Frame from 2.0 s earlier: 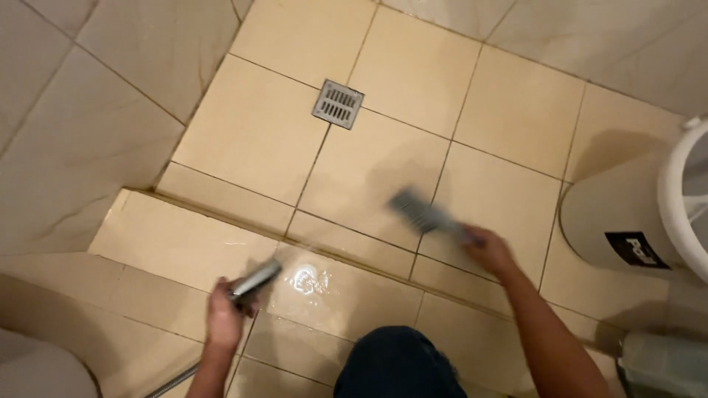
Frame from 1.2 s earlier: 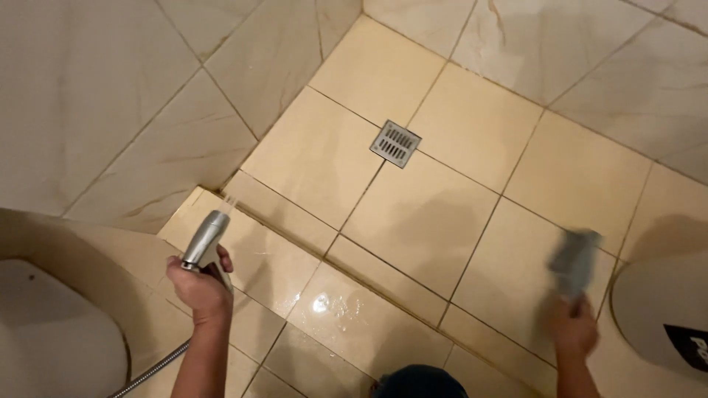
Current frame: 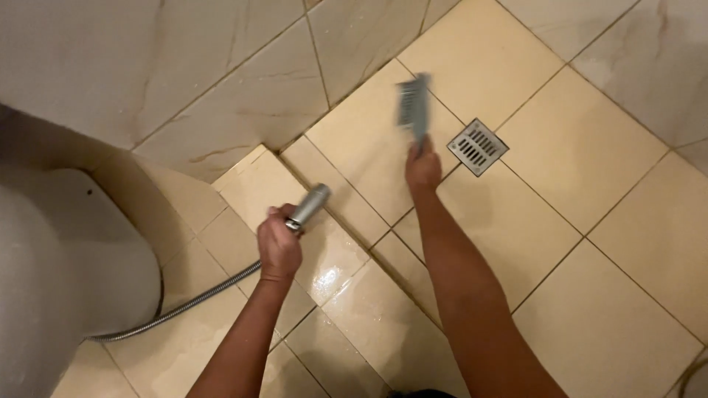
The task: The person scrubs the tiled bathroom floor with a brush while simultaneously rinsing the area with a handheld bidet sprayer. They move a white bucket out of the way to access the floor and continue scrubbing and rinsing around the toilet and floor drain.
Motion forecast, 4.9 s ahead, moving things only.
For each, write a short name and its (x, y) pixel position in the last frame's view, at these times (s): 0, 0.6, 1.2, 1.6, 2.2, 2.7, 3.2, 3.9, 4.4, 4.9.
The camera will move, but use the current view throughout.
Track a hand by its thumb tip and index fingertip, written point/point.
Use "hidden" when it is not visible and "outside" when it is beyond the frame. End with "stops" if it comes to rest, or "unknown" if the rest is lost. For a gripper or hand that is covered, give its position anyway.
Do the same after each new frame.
gray-blue scrub brush: (417, 112) (380, 191) (369, 216) (368, 215) (410, 254) (404, 221) (357, 169) (401, 198) (422, 227) (313, 164)
chrome bidet sprayer with hose: (308, 207) (274, 222) (280, 214) (288, 182) (293, 196) (231, 177) (267, 194) (279, 178) (280, 178) (243, 184)
left hand: (274, 210)/(306, 221) (245, 235)/(276, 239) (257, 211)/(274, 233) (264, 168)/(278, 199) (272, 186)/(283, 214) (195, 172)/(225, 198) (235, 189)/(259, 215) (250, 180)/(265, 199) (257, 177)/(276, 204) (221, 185)/(240, 207)
right hand: (416, 144)/(426, 133) (412, 218)/(411, 210) (401, 227)/(402, 219) (391, 227)/(397, 219) (442, 285)/(437, 268) (439, 251)/(437, 234) (373, 185)/(367, 193) (421, 231)/(426, 221) (445, 270)/(450, 249) (339, 187)/(338, 167)

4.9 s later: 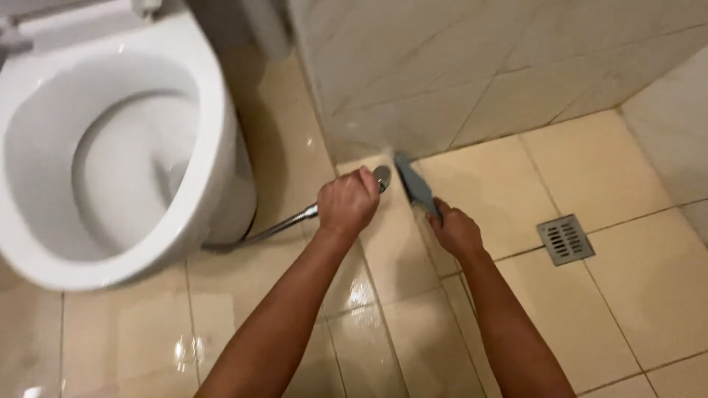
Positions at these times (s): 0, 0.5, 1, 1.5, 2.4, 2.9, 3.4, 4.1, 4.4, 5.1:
gray-blue scrub brush: (417, 188) (468, 292) (475, 302) (453, 257) (436, 201) (489, 174) outside (606, 262) (608, 264) (417, 233)
chrome bidet sprayer with hose: (378, 178) (377, 230) (370, 200) (355, 195) (385, 181) (390, 200) (393, 187) (406, 209) (416, 214) (377, 192)
left hand: (365, 170)/(363, 194) (357, 222)/(361, 244) (348, 196)/(354, 222) (334, 190)/(341, 214) (361, 171)/(370, 188) (376, 186)/(381, 202) (376, 183)/(395, 194) (391, 201)/(393, 214) (395, 199)/(405, 225) (357, 183)/(358, 211)
right hand: (432, 217)/(436, 201) (490, 342)/(493, 325) (494, 350)/(499, 334) (471, 314)/(480, 287) (442, 238)/(453, 223) (487, 210)/(492, 211) outside (583, 297)/(605, 292) (592, 298)/(613, 293) (425, 282)/(436, 257)

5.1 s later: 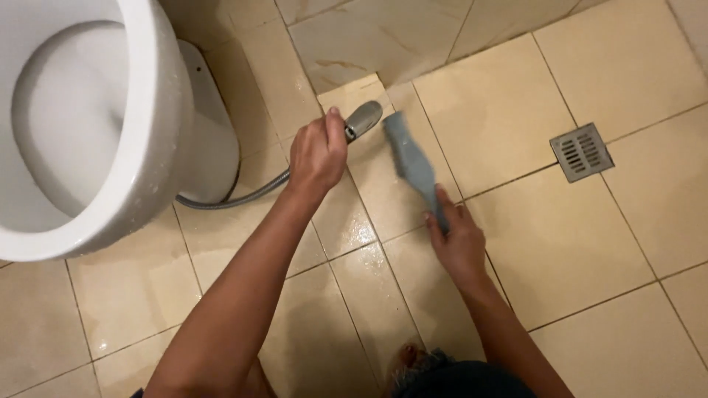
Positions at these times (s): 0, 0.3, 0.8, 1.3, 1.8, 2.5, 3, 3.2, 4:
gray-blue scrub brush: (415, 166) (366, 155) (454, 136) (427, 132) (624, 243) (544, 133) (557, 169) (454, 176) (422, 102)
chrome bidet sprayer with hose: (361, 121) (355, 128) (370, 144) (400, 177) (383, 160) (394, 144) (401, 167) (399, 176) (375, 122)
left hand: (335, 112)/(343, 146) (325, 119)/(335, 149) (343, 133)/(352, 163) (380, 165)/(382, 180) (359, 149)/(380, 172) (368, 134)/(383, 155) (376, 154)/(390, 171) (375, 162)/(389, 182) (360, 113)/(358, 141)
right hand: (427, 217)/(438, 190) (387, 187)/(385, 158) (458, 180)/(470, 164) (436, 172)/(439, 173) (613, 289)/(626, 282) (538, 193)/(542, 184) (545, 218)/(560, 203) (461, 223)/(473, 200) (432, 143)/(441, 123)

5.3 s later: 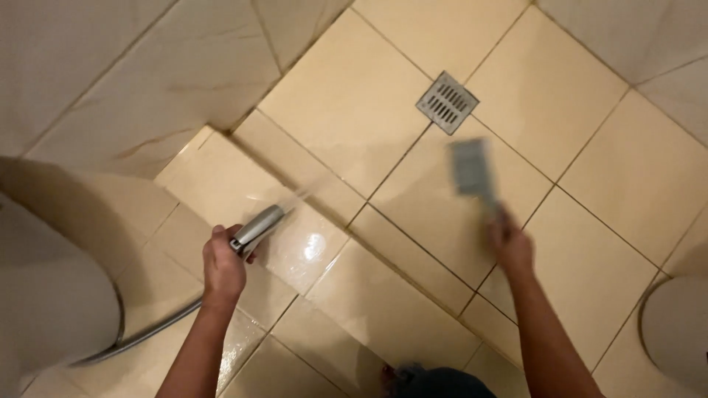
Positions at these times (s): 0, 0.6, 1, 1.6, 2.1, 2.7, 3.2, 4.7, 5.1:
gray-blue scrub brush: (475, 174) (475, 101) (485, 148) (461, 155) (392, 194) (313, 116) (236, 133) (500, 311) (505, 326)
chrome bidet sprayer with hose: (256, 230) (277, 220) (249, 221) (268, 227) (297, 229) (185, 219) (177, 225) (279, 255) (308, 270)
left hand: (220, 227)/(258, 245) (243, 216)/(278, 231) (217, 221)/(246, 224) (237, 224)/(269, 245) (262, 230)/(291, 243) (141, 234)/(183, 242) (126, 239)/(179, 245) (251, 238)/(278, 268) (284, 253)/(309, 293)
right hand: (493, 226)/(501, 207) (489, 142)/(498, 123) (513, 190)/(515, 174) (473, 198)/(482, 171) (414, 238)/(419, 209) (343, 152)/(346, 128) (243, 186)/(262, 177) (490, 343)/(506, 336) (483, 357)/(504, 352)

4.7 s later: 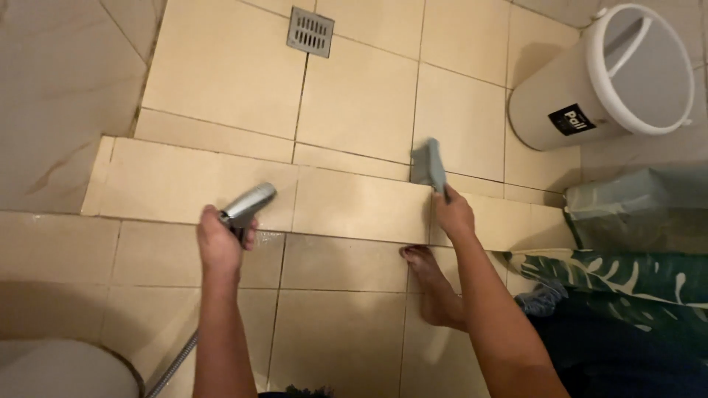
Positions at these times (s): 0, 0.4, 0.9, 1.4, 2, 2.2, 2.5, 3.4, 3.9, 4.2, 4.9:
gray-blue scrub brush: (431, 169) (439, 173) (431, 170) (350, 119) (321, 135) (306, 134) (304, 138) (299, 136) stops
chrome bidet sprayer with hose: (247, 206) (279, 202) (238, 198) (254, 198) (196, 193) (170, 196) (182, 195) (197, 192) (197, 194) (196, 195) (178, 199)
left hand: (214, 204)/(253, 217) (251, 200)/(291, 219) (215, 211)/(260, 211) (226, 204)/(270, 208) (169, 213)/(220, 206) (147, 222)/(194, 207) (158, 221)/(201, 205) (168, 220)/(207, 200) (168, 221)/(205, 204) (167, 221)/(202, 205) (152, 228)/(193, 213)
right hand: (437, 194)/(445, 185) (437, 202)/(448, 193) (428, 200)/(440, 190) (360, 152)/(360, 146) (335, 173)/(337, 165) (326, 183)/(330, 162) (321, 186)/(327, 162) (313, 188)/(323, 163) stops

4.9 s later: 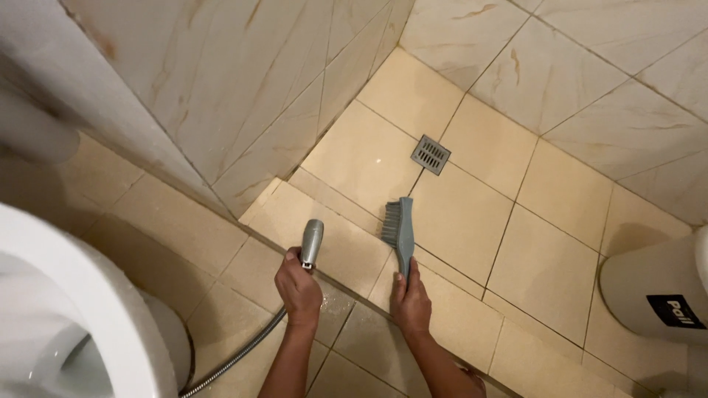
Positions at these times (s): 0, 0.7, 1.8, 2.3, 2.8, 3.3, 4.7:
chrome bidet sprayer with hose: (311, 243) (299, 242) (288, 244) (299, 244) (299, 251) (304, 256) (314, 277)
left hand: (288, 256)/(313, 257) (280, 256)/(302, 264) (273, 256)/(290, 261) (275, 256)/(298, 254) (274, 261)/(301, 258) (277, 257)/(310, 262) (296, 262)/(303, 274)

